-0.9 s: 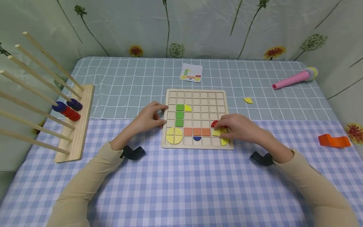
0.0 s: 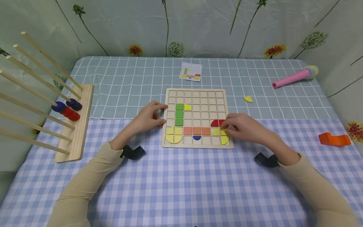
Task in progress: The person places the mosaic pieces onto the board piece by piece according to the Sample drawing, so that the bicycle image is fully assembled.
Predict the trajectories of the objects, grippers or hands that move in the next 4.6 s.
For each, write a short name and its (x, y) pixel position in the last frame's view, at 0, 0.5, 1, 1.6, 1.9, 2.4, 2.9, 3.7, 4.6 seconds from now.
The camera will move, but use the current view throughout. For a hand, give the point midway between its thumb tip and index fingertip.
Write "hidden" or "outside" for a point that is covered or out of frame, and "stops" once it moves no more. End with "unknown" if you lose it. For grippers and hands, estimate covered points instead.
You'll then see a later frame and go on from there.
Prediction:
yellow quarter-circle mosaic piece: (248, 99) (248, 99) (248, 99) (248, 99) (248, 99) (248, 99) (248, 101) (247, 105) (233, 125)
right hand: (222, 131) (225, 130) (241, 113) (250, 99) (249, 98) (247, 100) (248, 101) (247, 106) (232, 126)

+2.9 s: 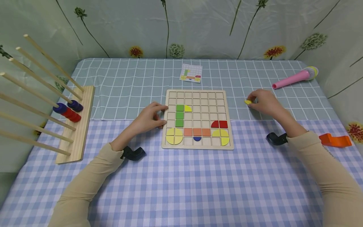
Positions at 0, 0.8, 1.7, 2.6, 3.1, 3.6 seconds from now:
yellow quarter-circle mosaic piece: (248, 102) (248, 106) (233, 125) (218, 142) (217, 141) hidden
right hand: (248, 102) (247, 107) (233, 127) (216, 144) (217, 144) unknown

